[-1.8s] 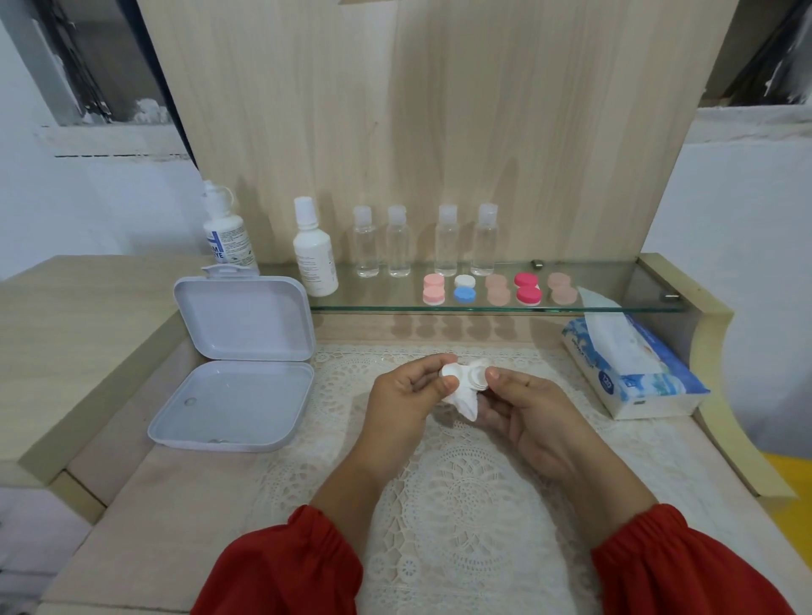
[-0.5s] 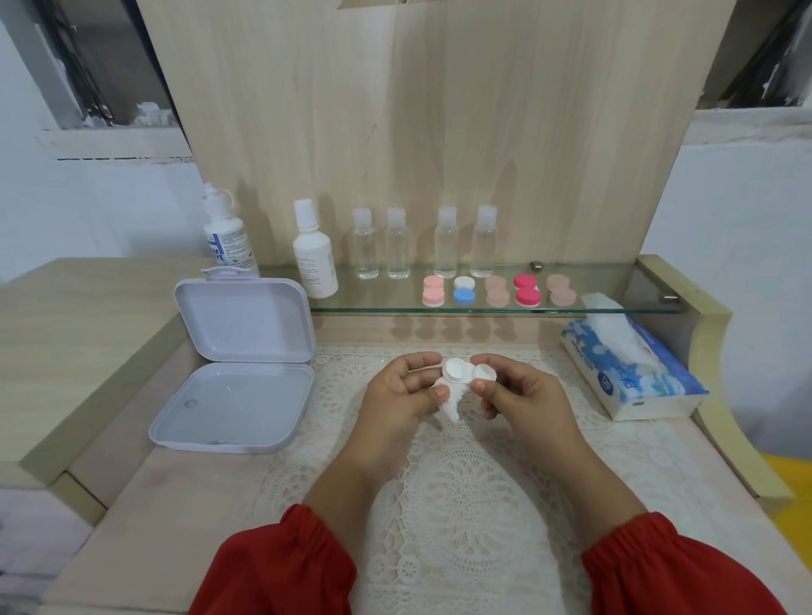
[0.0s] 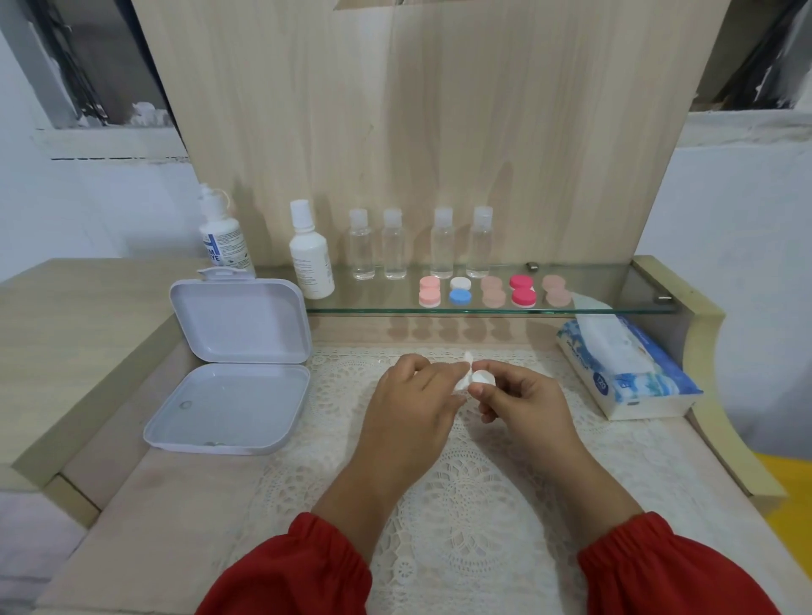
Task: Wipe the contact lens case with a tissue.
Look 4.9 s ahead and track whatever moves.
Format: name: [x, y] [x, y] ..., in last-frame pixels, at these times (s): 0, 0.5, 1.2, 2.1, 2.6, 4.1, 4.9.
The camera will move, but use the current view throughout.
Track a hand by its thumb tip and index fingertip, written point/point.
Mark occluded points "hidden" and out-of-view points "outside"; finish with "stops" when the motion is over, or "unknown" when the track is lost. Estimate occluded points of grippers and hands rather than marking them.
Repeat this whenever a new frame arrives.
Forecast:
crumpled white tissue: [464, 369] [433, 371] [441, 378] [457, 392] [448, 389] [445, 393] [440, 379]
left hand: [458, 389]/[461, 360] [440, 368]/[434, 353] [446, 392]/[457, 374] [463, 391]/[455, 392] [460, 388]/[466, 378] [435, 382]/[447, 368] [424, 381]/[424, 352]

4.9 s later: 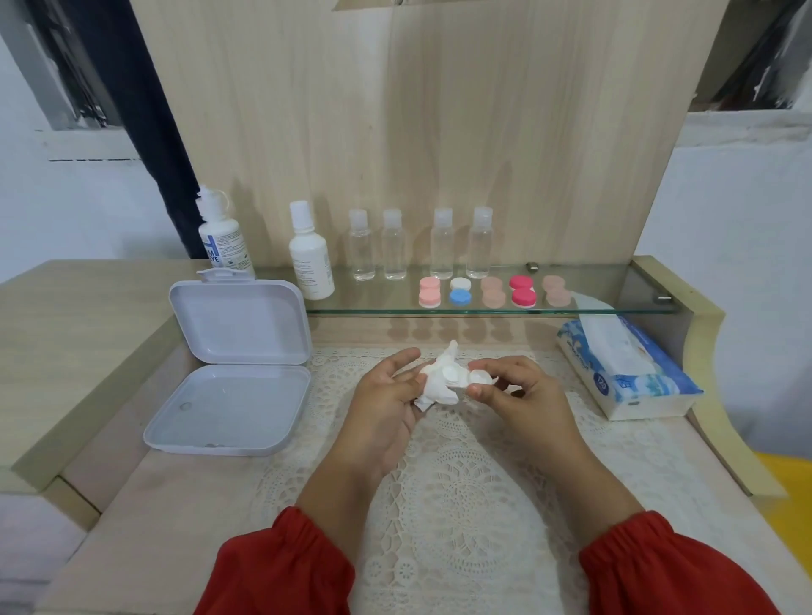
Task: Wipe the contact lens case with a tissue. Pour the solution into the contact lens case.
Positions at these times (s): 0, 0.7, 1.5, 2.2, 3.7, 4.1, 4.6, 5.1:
white contact lens case base: [469, 377] [453, 417] stops
crumpled white tissue: [440, 379] [404, 382] [46, 555] outside hidden hidden hidden hidden
left hand: [424, 381]/[424, 353] [412, 387]/[411, 372] [82, 541]/[51, 517] outside [219, 424]/[220, 409] [367, 376]/[373, 367] [400, 363]/[403, 353] [322, 247]/[282, 236]
right hand: [465, 386]/[469, 362] [458, 407]/[457, 382] [124, 485]/[100, 496] outside [234, 425]/[210, 441] [374, 376]/[365, 389] [462, 364]/[452, 371] [449, 296]/[439, 305]

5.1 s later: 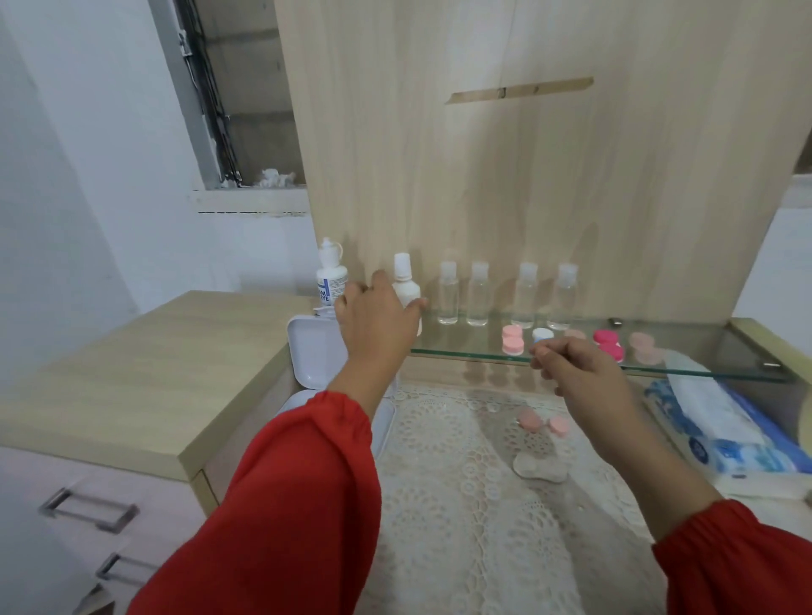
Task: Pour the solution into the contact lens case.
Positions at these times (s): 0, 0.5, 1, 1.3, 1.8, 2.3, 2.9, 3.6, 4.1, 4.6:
white contact lens case base: [539, 468] [539, 468] [539, 468] [539, 468] [539, 468] [539, 468] [539, 468] [539, 466] [547, 430] [549, 424]
white solution bottle: [407, 299] [435, 284] [506, 406] [490, 403] [497, 412] [494, 411] [488, 402] [456, 386] [453, 386] [462, 386]
white bottle cap: [402, 265] [445, 246] [558, 385] [540, 387] [548, 402] [554, 396] [581, 391] hidden hidden hidden
left hand: [419, 294]/[385, 282] [445, 300]/[421, 272] [506, 396]/[511, 387] [492, 391]/[484, 393] [504, 399]/[490, 400] [497, 394]/[490, 399] [476, 378]/[479, 388] [424, 367]/[459, 378] [441, 366]/[460, 378] [473, 371]/[473, 376]
right hand: [538, 346]/[528, 353] [565, 356]/[551, 359] [582, 387]/[565, 395] [559, 396]/[552, 392] [553, 397]/[551, 394] [554, 411]/[553, 386] [575, 401]/[574, 375] [557, 448]/[565, 437] [547, 435]/[550, 428] [548, 431]/[546, 418]

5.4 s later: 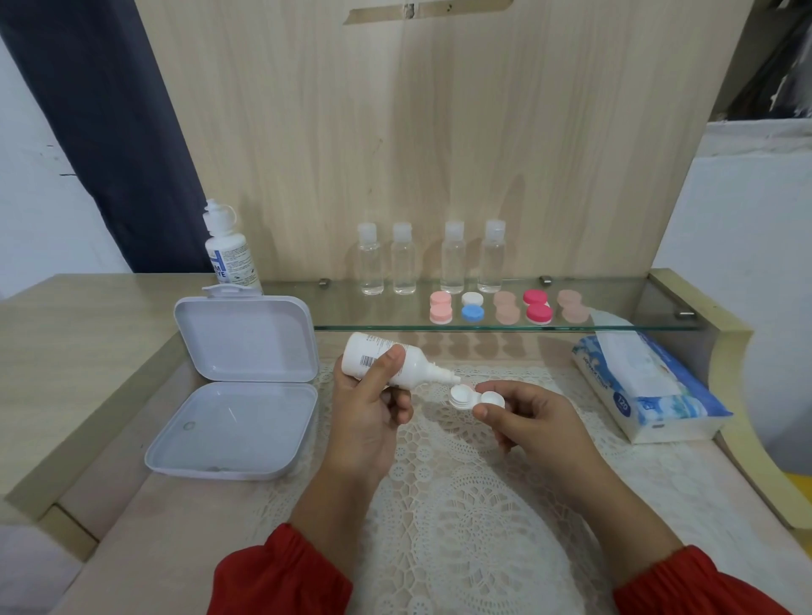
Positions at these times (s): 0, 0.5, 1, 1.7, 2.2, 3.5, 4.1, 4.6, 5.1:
white contact lens case base: [476, 398] [476, 399] [476, 399] [475, 400] [475, 400] [466, 415] stops
white solution bottle: [390, 363] [390, 362] [390, 362] [390, 363] [388, 363] [411, 370] stops
left hand: [403, 348]/[386, 344] [402, 349]/[385, 344] [404, 350]/[384, 344] [404, 353]/[385, 347] [404, 351]/[385, 344] [430, 367]/[407, 357] stops
right hand: [474, 409]/[470, 391] [473, 409]/[469, 390] [473, 409]/[469, 389] [472, 409]/[469, 390] [472, 409]/[470, 389] [459, 428]/[457, 408] stops

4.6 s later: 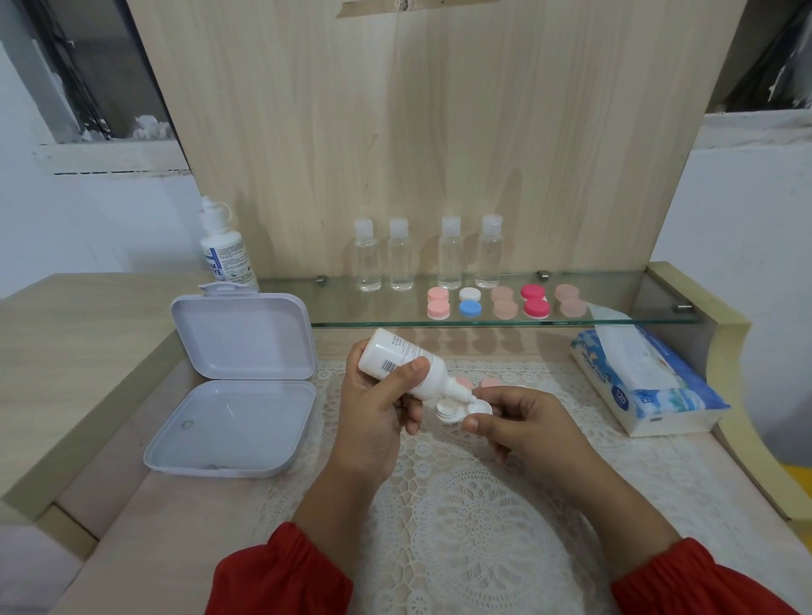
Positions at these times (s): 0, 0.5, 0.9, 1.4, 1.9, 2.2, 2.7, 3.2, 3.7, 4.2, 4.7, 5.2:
white contact lens case base: [463, 411] [464, 410] [464, 410] [468, 421] [470, 433] stops
white solution bottle: [406, 365] [407, 365] [405, 365] [384, 360] [380, 364] [394, 367] [416, 373] [425, 374] [424, 372] [425, 373] [454, 396] [387, 368]
white bottle cap: hidden hidden hidden [523, 390] [526, 383] [527, 379] [483, 375] [491, 379] [490, 377] [489, 382] [519, 389] [380, 323]
left hand: [424, 362]/[403, 354] [423, 362]/[404, 354] [422, 359]/[403, 352] [384, 343]/[380, 341] [379, 344]/[390, 351] [395, 349]/[407, 354] [420, 354]/[417, 360] [430, 358]/[426, 358] [429, 357]/[426, 354] [431, 360]/[428, 355] [474, 431]/[456, 371] [407, 370]/[387, 344]
right hand: [459, 423]/[457, 402] [459, 424]/[457, 404] [460, 423]/[456, 403] [466, 428]/[472, 416] [499, 382]/[502, 360] [518, 380]/[520, 366] [488, 390]/[486, 362] [501, 366]/[489, 375] [492, 382]/[488, 369] [492, 380]/[489, 390] [532, 358]/[535, 423] [474, 444]/[481, 403]

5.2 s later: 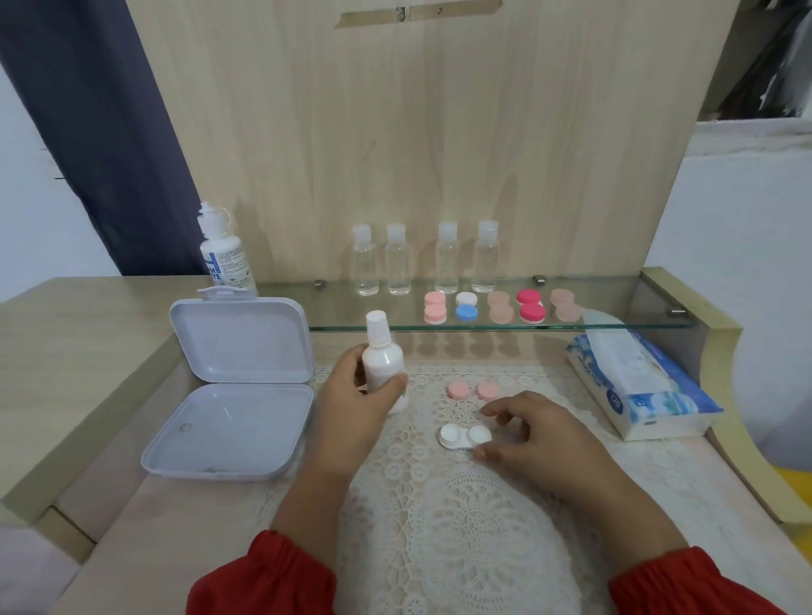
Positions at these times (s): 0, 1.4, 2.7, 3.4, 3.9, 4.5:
white contact lens case base: [464, 436] [482, 431] [477, 436] stops
pink lens case lid: [458, 389] [438, 411] [460, 430] stops
pink lens case lid: [487, 389] [487, 389] [487, 389] [487, 389] [487, 389] [506, 411]
left hand: [403, 374]/[384, 348] [443, 405]/[447, 377] [475, 437]/[468, 395] [473, 437]/[461, 403] [463, 435]/[457, 415] [457, 436]/[464, 433]
right hand: [470, 448]/[477, 407] [485, 437]/[487, 423] [472, 442]/[476, 431] [474, 442]/[475, 430] [493, 424]/[478, 396] [499, 410]/[497, 405]

